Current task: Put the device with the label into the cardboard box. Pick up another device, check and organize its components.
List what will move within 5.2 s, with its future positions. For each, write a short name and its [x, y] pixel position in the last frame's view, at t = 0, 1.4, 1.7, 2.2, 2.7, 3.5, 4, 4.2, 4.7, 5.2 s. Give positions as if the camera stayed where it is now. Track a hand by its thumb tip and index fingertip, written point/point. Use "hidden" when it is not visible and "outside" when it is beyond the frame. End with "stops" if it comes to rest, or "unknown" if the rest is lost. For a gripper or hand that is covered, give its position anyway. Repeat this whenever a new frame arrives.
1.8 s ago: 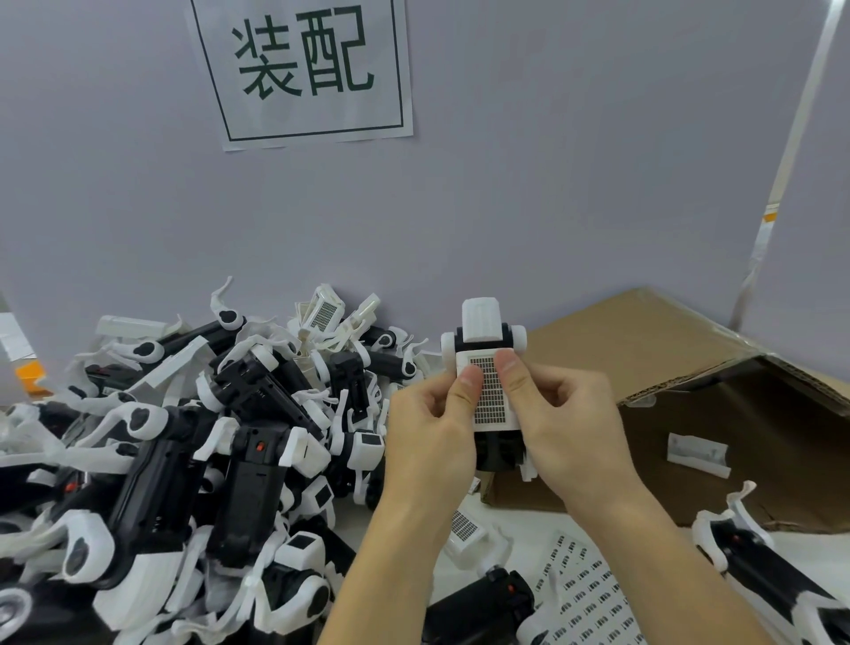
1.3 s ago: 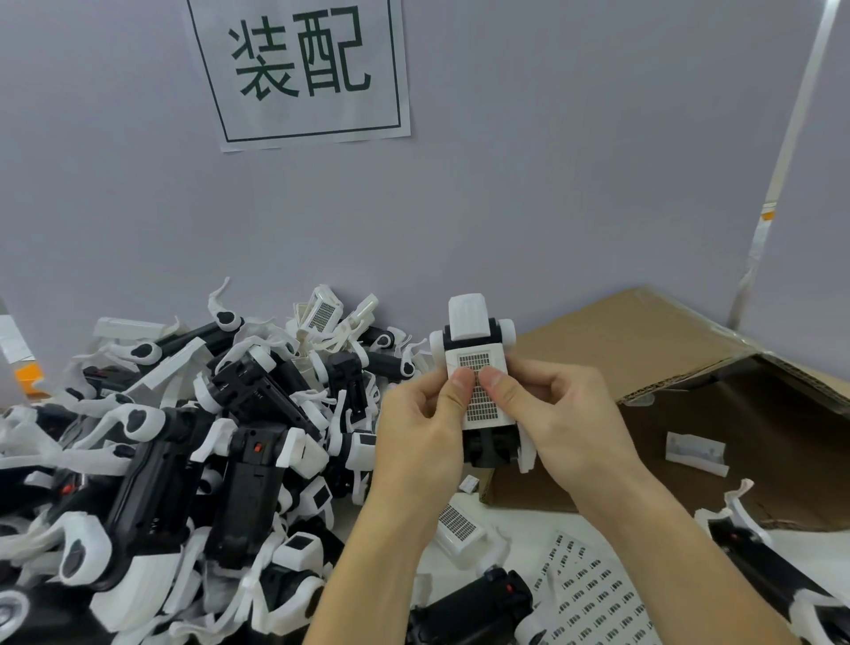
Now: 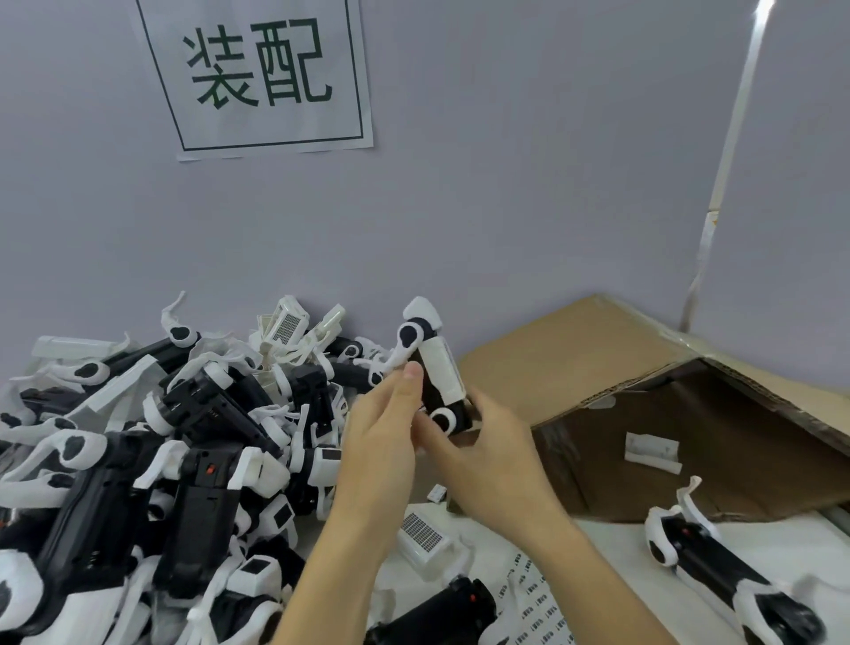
black and white robot dog toy: [436, 617] [436, 617] [425, 623] [446, 465] [396, 402] [377, 394] [390, 394] [390, 398] [457, 408] [451, 403]
left hand: [420, 360]/[455, 366] [390, 439]/[410, 440] [403, 437]/[420, 440] [351, 363]/[370, 350] [439, 389]/[441, 407] [391, 378]/[413, 387] [397, 374]/[423, 385] [403, 387]/[418, 391] [454, 439]/[477, 429] [458, 422]/[462, 399]
right hand: [411, 412]/[419, 411] [406, 535]/[413, 508] [450, 542]/[466, 554] [526, 449]/[545, 459] [426, 456]/[408, 473] [378, 446]/[387, 408] [380, 433]/[394, 399] [379, 461]/[417, 376] [428, 388]/[465, 360] [433, 374]/[470, 342]

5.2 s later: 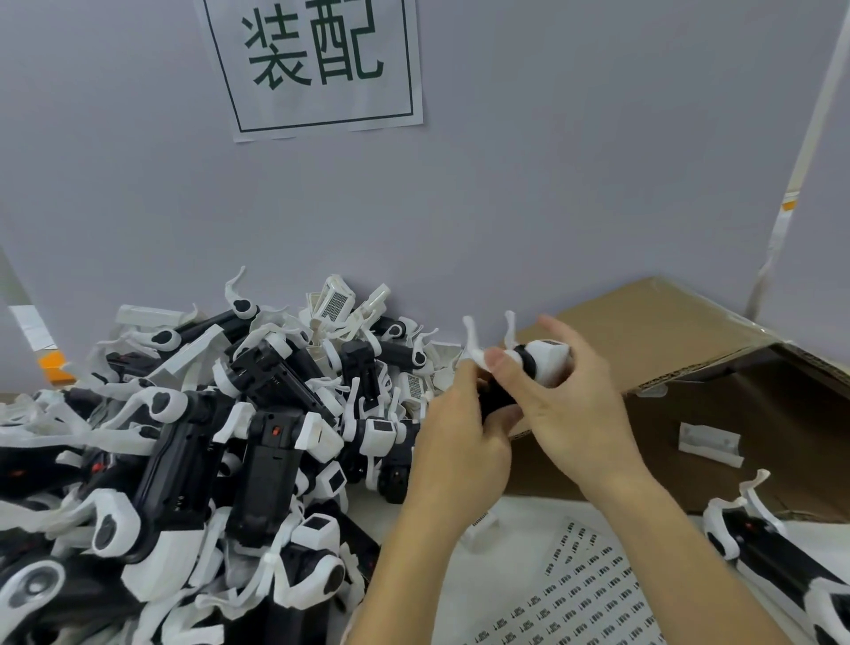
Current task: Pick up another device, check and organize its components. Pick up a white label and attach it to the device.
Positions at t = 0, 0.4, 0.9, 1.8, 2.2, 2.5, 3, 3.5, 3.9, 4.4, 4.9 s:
black and white robot dog toy: [511, 376] [408, 380] [435, 363] [440, 360] [443, 361] [445, 361] [437, 360] [470, 368] [475, 373] [401, 376] [397, 374]
white barcode label cover: [481, 532] [481, 532] [481, 532] [481, 532] [481, 532] [481, 532] [481, 532] [481, 532] [481, 532] [454, 501] [486, 416]
left hand: [510, 399]/[515, 377] [412, 341]/[435, 354] [418, 359]/[444, 341] [424, 356]/[440, 330] [428, 359]/[444, 333] [429, 358]/[445, 334] [455, 362]/[461, 360] [497, 396]/[461, 362] [512, 393]/[495, 370] [433, 374]/[426, 376] [430, 374]/[422, 373]
right hand: [490, 349]/[523, 321] [532, 334]/[526, 321] [497, 341]/[451, 374] [460, 405]/[438, 386] [458, 395]/[440, 388] [464, 404]/[439, 387] [490, 383]/[478, 358] [473, 365]/[458, 381] [494, 355]/[462, 379] [435, 504]/[475, 509] [484, 423]/[473, 389]

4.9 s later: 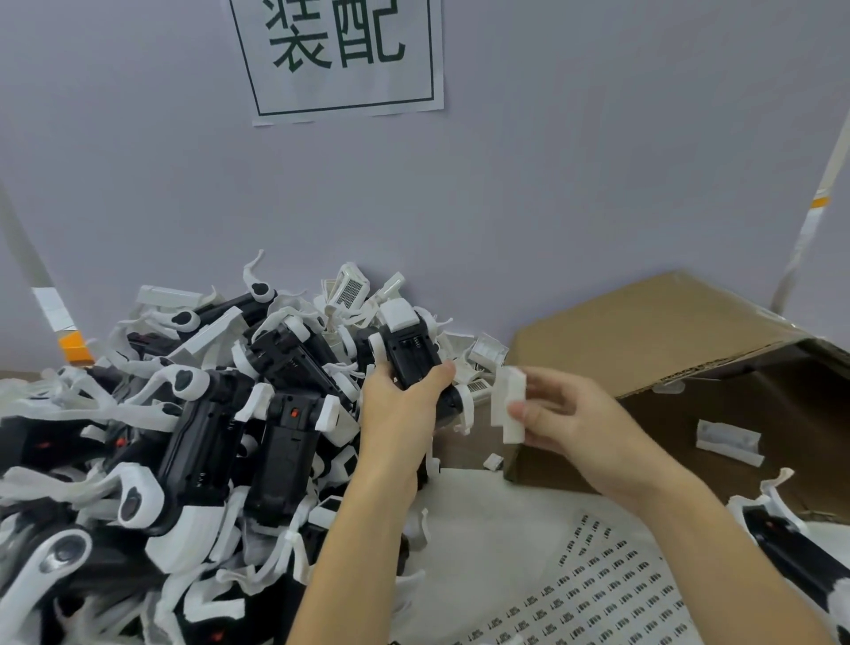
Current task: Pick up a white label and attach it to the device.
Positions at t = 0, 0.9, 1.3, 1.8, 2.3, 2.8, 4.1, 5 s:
black and white robot dog toy: [416, 360] [482, 388] [478, 380] [493, 374] [496, 376] [497, 373] [501, 378] [495, 368]
white barcode label cover: [509, 403] [513, 368] [483, 375] [497, 372] [501, 384] [501, 381] [503, 381] [498, 369]
left hand: [447, 362]/[439, 361] [477, 386]/[490, 378] [481, 358]/[497, 351] [488, 346]/[507, 348] [491, 361]/[511, 350] [477, 352]/[509, 345] [482, 353]/[511, 376] [480, 358]/[506, 361]
right hand: [501, 412]/[490, 379] [495, 398]/[500, 337] [469, 403]/[481, 352] [506, 351]/[477, 361] [512, 365]/[487, 353] [509, 348]/[479, 342] [507, 345]/[481, 360] [499, 355]/[478, 344]

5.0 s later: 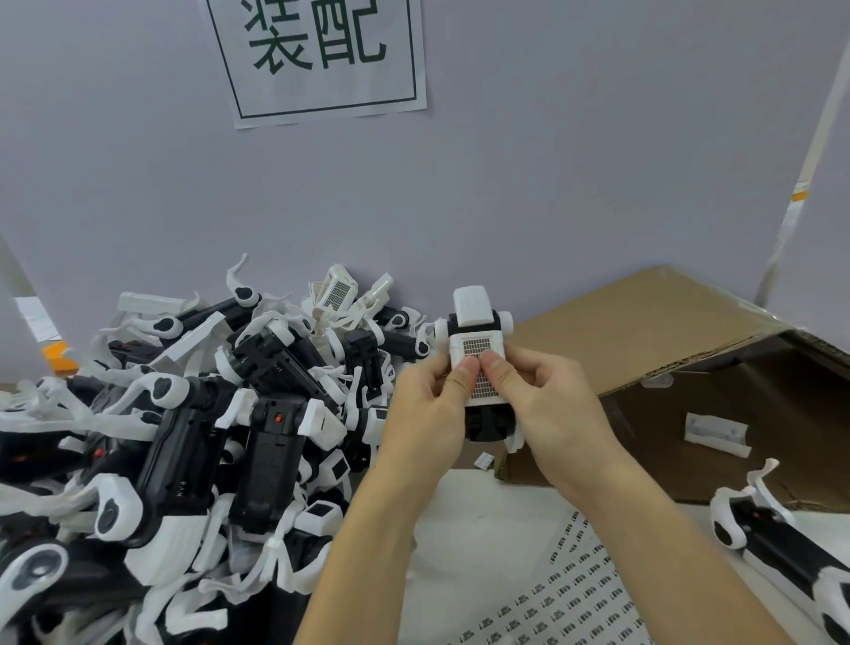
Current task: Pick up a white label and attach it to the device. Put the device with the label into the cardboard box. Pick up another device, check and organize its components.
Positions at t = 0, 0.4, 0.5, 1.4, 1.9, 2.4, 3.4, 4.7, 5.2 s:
black and white robot dog toy: [481, 367] [485, 363] [484, 362] [520, 365] [474, 362] [445, 354] outside hidden hidden
white barcode label cover: [481, 368] [485, 363] [484, 362] hidden hidden [457, 327] hidden hidden hidden
black and white robot dog toy: hidden hidden hidden hidden hidden hidden hidden [436, 456] [503, 394]
left hand: [466, 357]/[492, 359] [476, 371]/[496, 351] [475, 366]/[497, 349] [453, 330]/[429, 302] [454, 349]/[447, 294] [404, 337]/[400, 318] [433, 351]/[428, 314] [388, 366]/[411, 348] [417, 377]/[445, 372]
right hand: [484, 354]/[463, 343] [491, 362]/[470, 339] [490, 358]/[467, 339] [542, 347]/[511, 369] [506, 365]/[461, 361] [485, 352]/[445, 359] [700, 301]/[677, 295] [439, 443]/[439, 457] [519, 358]/[504, 349]

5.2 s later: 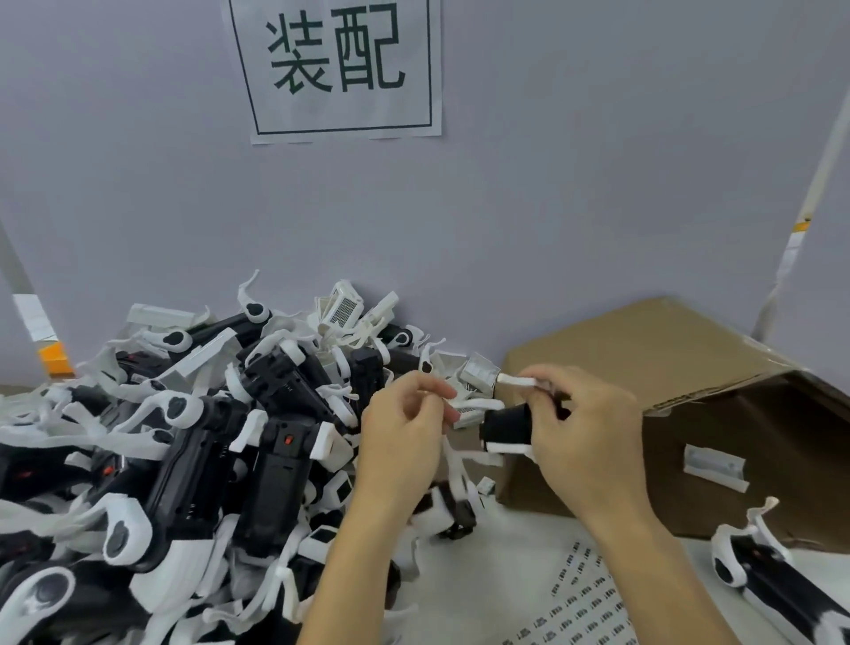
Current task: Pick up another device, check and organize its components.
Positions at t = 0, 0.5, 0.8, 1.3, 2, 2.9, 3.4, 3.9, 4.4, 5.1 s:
black and white robot dog toy: [511, 423] [471, 382] [412, 380] [440, 367] [461, 376] [518, 389] [469, 379] [420, 393] [437, 379] [446, 373]
left hand: [425, 402]/[455, 398] [466, 362]/[480, 398] [439, 348]/[446, 369] [447, 360]/[460, 368] [469, 376]/[477, 367] [495, 424]/[530, 408] [462, 384]/[480, 368] [421, 347]/[447, 355] [409, 364]/[449, 354] [419, 359]/[449, 346]
right hand: [528, 388]/[514, 379] [529, 394]/[513, 384] [464, 411]/[446, 425] [424, 418]/[457, 378] [437, 437]/[442, 393] [482, 359]/[523, 340] [495, 368]/[512, 332] [528, 359]/[511, 355] [471, 426]/[450, 375] [457, 426]/[436, 387]

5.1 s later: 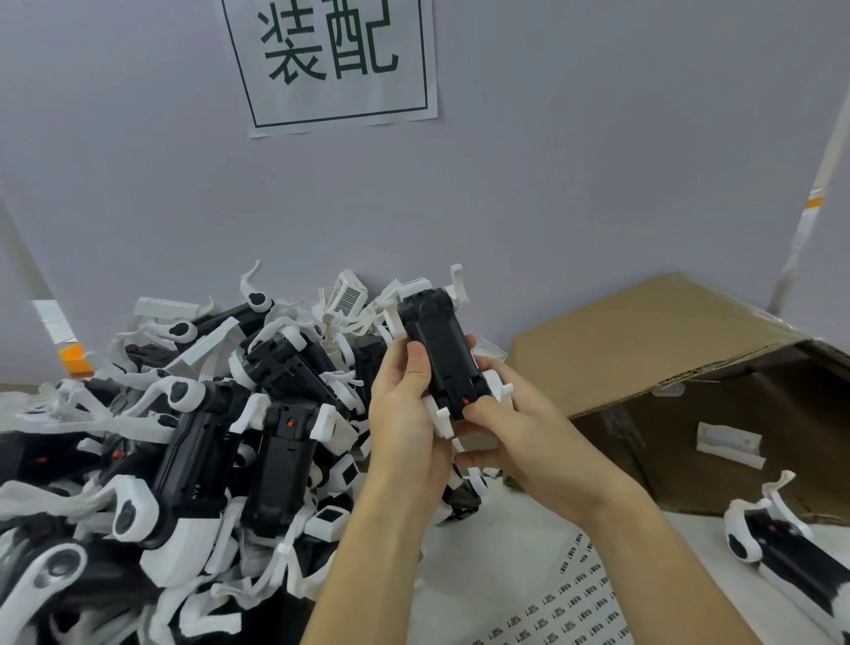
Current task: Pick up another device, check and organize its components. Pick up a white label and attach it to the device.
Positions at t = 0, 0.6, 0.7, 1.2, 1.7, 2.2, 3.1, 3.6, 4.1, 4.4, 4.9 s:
black and white robot dog toy: [445, 352] [448, 349] [449, 349] [448, 348] [426, 353] [447, 345] [510, 352] [453, 363] [406, 371] stops
left hand: [418, 340]/[448, 326] [427, 340]/[457, 330] [427, 341]/[456, 330] [427, 340]/[457, 332] [430, 339]/[447, 345] [452, 334]/[471, 337] [495, 377]/[504, 344] [445, 348]/[462, 353] [393, 355]/[405, 355] [398, 355]/[405, 350] [397, 354]/[399, 348]
right hand: [457, 404]/[435, 366] [458, 394]/[441, 360] [462, 398]/[442, 361] [456, 398]/[440, 369] [496, 371]/[468, 333] [466, 349]/[449, 351] [511, 360]/[500, 333] [491, 347]/[475, 336] [477, 384]/[479, 391] [448, 389]/[455, 393] [475, 348]/[479, 360]

